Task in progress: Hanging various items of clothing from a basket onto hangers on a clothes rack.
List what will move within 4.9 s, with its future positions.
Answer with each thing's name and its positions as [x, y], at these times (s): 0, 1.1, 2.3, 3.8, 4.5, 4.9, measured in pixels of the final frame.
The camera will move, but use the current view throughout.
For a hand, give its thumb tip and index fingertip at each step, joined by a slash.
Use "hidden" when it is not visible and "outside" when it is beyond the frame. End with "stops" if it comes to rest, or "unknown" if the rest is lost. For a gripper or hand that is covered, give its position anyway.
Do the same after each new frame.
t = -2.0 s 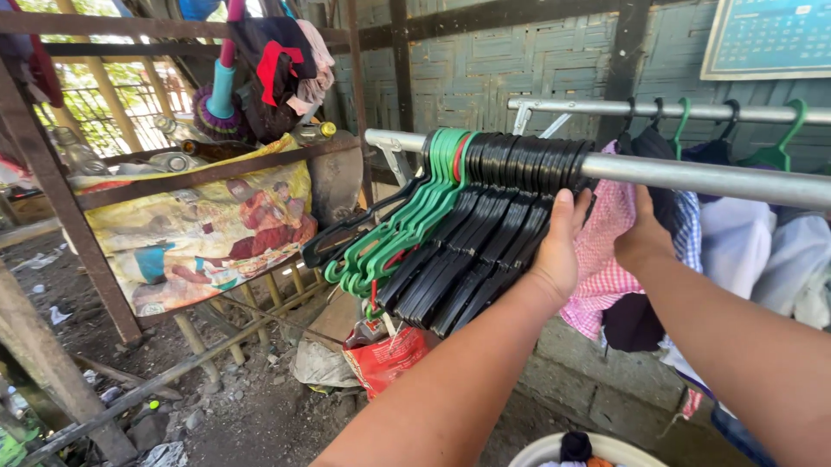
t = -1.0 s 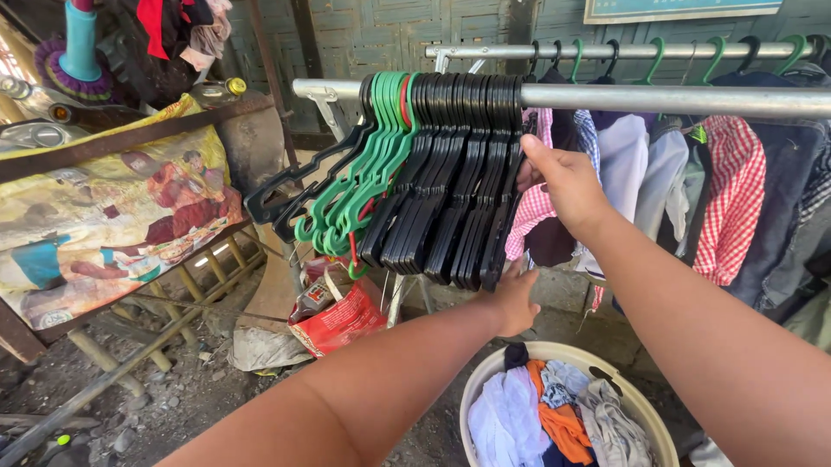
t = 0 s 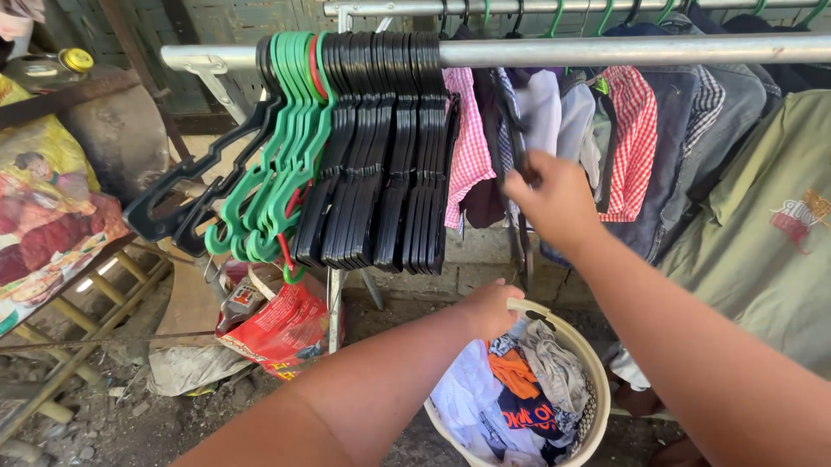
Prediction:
orange T-shirt: [513, 372] [513, 372] [509, 328] [592, 343] [577, 299] [566, 294]
black plastic hanger: [517, 175] [558, 336] [525, 317] [641, 229] [636, 204] [612, 254]
left hand: [516, 316]/[520, 297] [495, 362]/[488, 355] [492, 297]/[494, 298] [568, 226]/[578, 229] [597, 244]/[584, 223] [567, 193]/[561, 193]
right hand: [508, 176]/[525, 182] [559, 340]/[557, 344] [521, 339]/[525, 322] [625, 248]/[635, 237] [609, 206]/[623, 213] [570, 261]/[572, 241]

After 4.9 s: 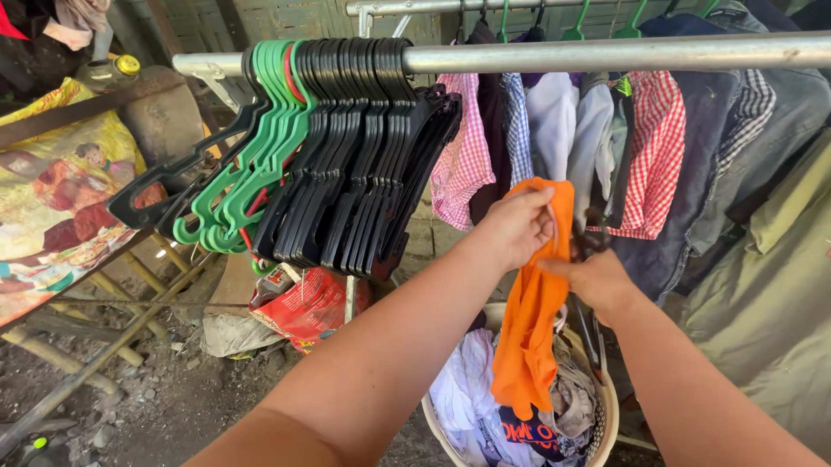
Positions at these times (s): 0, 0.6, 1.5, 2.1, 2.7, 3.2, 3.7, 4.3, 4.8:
orange T-shirt: [532, 305] [527, 339] [495, 351] [521, 335] [603, 305] [617, 323] [619, 303] [697, 364] [828, 342]
black plastic hanger: [587, 266] [583, 223] [674, 272] [605, 248] [654, 257] [602, 209] [581, 148] [699, 196] outside
left hand: [549, 192]/[545, 191] [546, 239]/[548, 229] [496, 215]/[489, 228] [573, 215]/[559, 216] [606, 231]/[580, 214] [554, 209]/[531, 213] [541, 172]/[528, 193] [636, 200]/[616, 206] [642, 188]/[628, 154]
right hand: [535, 269]/[545, 247] [548, 225]/[570, 232] [656, 256]/[642, 270] [592, 257]/[595, 267] [674, 235]/[647, 254] [736, 243]/[747, 289] [675, 240]/[689, 248] [683, 228]/[716, 192] outside

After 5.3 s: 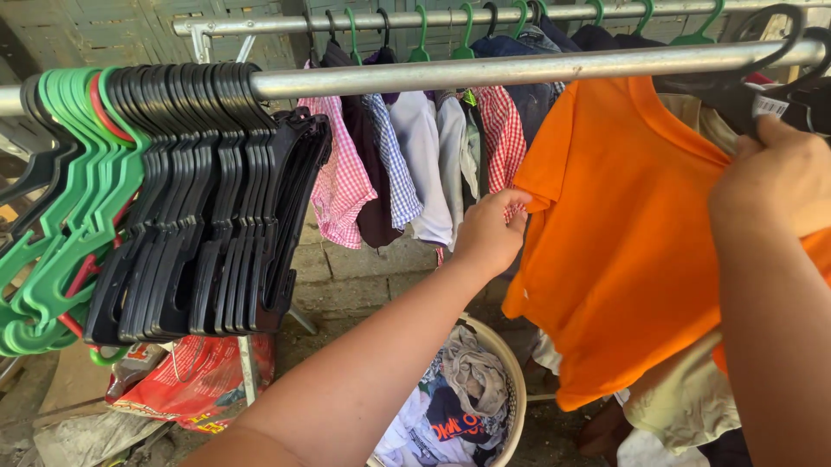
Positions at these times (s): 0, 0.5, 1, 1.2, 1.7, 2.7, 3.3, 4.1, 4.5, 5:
orange T-shirt: [630, 233] outside stops
black plastic hanger: [740, 97] outside stops
black-and-white floral garment: [438, 351] [438, 351] [438, 351] [438, 351] [438, 351] [438, 351] [440, 366] [445, 330] [477, 298] [483, 302]
black plastic hanger: hidden hidden [308, 176] [337, 191] [389, 208] [509, 352] [514, 335] [498, 304] [524, 268] [511, 209]
bunch of black hangers: [208, 208] [208, 208] [227, 195] [228, 203] [164, 185] stops
left hand: [523, 216]/[523, 198] [468, 233]/[470, 217] [342, 272]/[334, 260] [354, 272]/[348, 256] [419, 271]/[414, 261] [461, 390]/[463, 376] [431, 404]/[421, 386] [423, 219]/[423, 220] [383, 158]/[392, 161] [419, 269]/[383, 257]
right hand: [745, 149]/[759, 145] [597, 164]/[606, 142] [274, 170]/[300, 202] [299, 153]/[327, 188] [380, 234]/[407, 240] [524, 358]/[525, 356] [534, 357]/[534, 349] [466, 346]/[490, 331] [483, 271]/[491, 253] [482, 191]/[490, 214]

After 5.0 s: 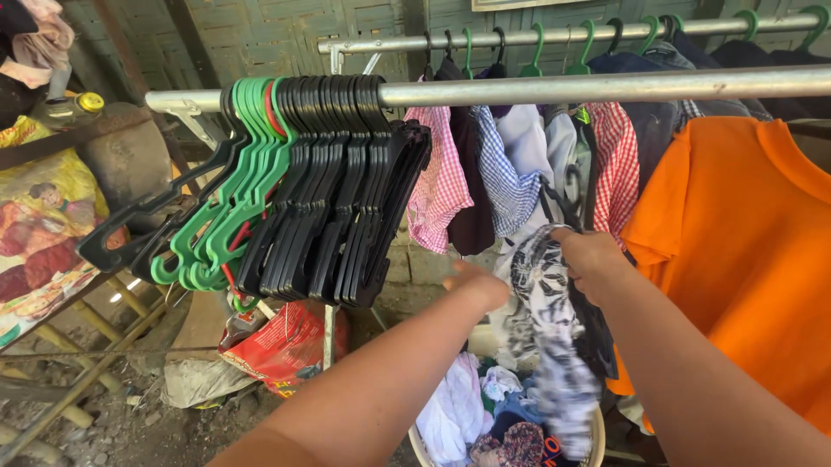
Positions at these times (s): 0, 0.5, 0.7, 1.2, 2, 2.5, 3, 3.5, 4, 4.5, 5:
black-and-white floral garment: [545, 324] [544, 313] [540, 333] [519, 326] [553, 327] [506, 330] [535, 313] [467, 324] [531, 336] [464, 308] [514, 339]
black plastic hanger: [582, 246] [566, 255] [579, 274] [578, 266] [597, 235] [602, 279] [649, 248] [606, 219] [584, 227] [637, 244] [575, 221]
left hand: [490, 288]/[460, 272] [541, 259]/[530, 270] [495, 224]/[514, 255] [502, 218]/[518, 245] [537, 266]/[536, 290] [502, 191]/[542, 213] [461, 199]/[490, 198] [496, 209]/[504, 207] [471, 216]/[482, 221] [464, 207]/[479, 220] [457, 195]/[474, 215]
right hand: [557, 228]/[562, 249] [523, 233]/[543, 245] [540, 268]/[556, 274] [540, 270]/[559, 263] [559, 231]/[571, 240] [565, 245]/[568, 265] [615, 235]/[622, 249] [620, 209]/[603, 199] [577, 240]/[580, 221] [599, 273]/[614, 268] [552, 256]/[574, 253]

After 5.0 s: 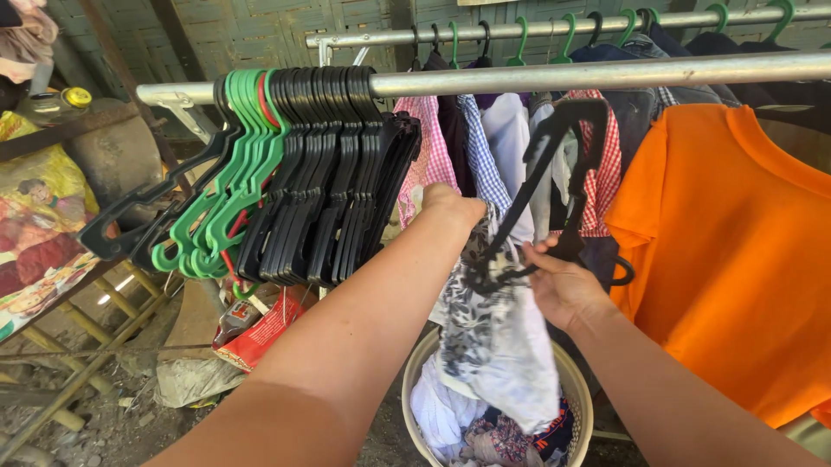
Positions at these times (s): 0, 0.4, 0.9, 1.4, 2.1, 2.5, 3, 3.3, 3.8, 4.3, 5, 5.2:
black-and-white floral garment: [496, 331] [515, 305] [538, 305] [536, 311] [509, 322] [564, 316] [510, 310] [516, 318] [525, 326] [468, 269] [431, 155] [414, 132]
black plastic hanger: [552, 214] [548, 256] [550, 273] [553, 256] [541, 280] [579, 273] [548, 254] [522, 265] [491, 245] [419, 204] [407, 51] [403, 33]
bunch of black hangers: [325, 184] [325, 184] [325, 184] [325, 184] [325, 184] [325, 184] [325, 184] [325, 184] [325, 184] [314, 153] [309, 129] [308, 128]
left hand: [438, 190]/[455, 210] [451, 181]/[482, 192] [473, 214]/[468, 219] [490, 256]/[481, 290] [488, 216]/[480, 225] [466, 238]/[466, 243] [513, 254]/[515, 228] [489, 264]/[495, 239] [475, 152]/[439, 134] [362, 74]/[386, 124] [377, 89]/[394, 120] [371, 96]/[395, 122]
right hand: [531, 248]/[552, 245] [560, 275]/[558, 282] [587, 294]/[570, 299] [587, 276]/[580, 261] [547, 283]/[555, 283] [614, 273]/[615, 263] [587, 268]/[585, 244] [591, 260]/[597, 237] [567, 282]/[570, 281] [475, 216]/[474, 201] [424, 98]/[432, 71] [411, 76]/[425, 47]

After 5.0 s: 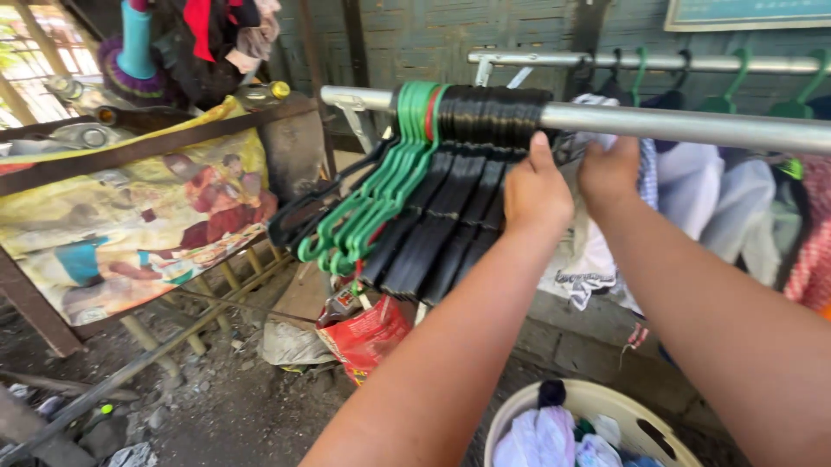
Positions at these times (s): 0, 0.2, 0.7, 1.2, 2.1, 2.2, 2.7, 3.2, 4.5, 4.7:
black-and-white floral garment: [587, 221] [567, 183] [577, 198] [595, 266] [595, 266] [595, 266] [595, 266] [595, 266] hidden hidden
black plastic hanger: [584, 84] [582, 60] [568, 81] [586, 95] hidden hidden hidden hidden hidden hidden
black plastic hanger: hidden hidden hidden [552, 183] [651, 246] [679, 288] [765, 370] outside outside outside
bunch of black hangers: [454, 195] [452, 188] [467, 187] [486, 221] [506, 259] [506, 259] [506, 259] [506, 259] hidden hidden
left hand: [541, 134]/[549, 169] [529, 141]/[548, 170] [548, 155]/[544, 168] [574, 263]/[560, 201] [599, 465]/[612, 446] outside/[616, 457] outside outside outside outside
right hand: [591, 144]/[610, 111] [578, 112]/[606, 79] [567, 144]/[574, 127] [555, 189]/[553, 206] [653, 279]/[657, 277] [684, 347]/[679, 330] [783, 444]/[771, 440] outside outside outside

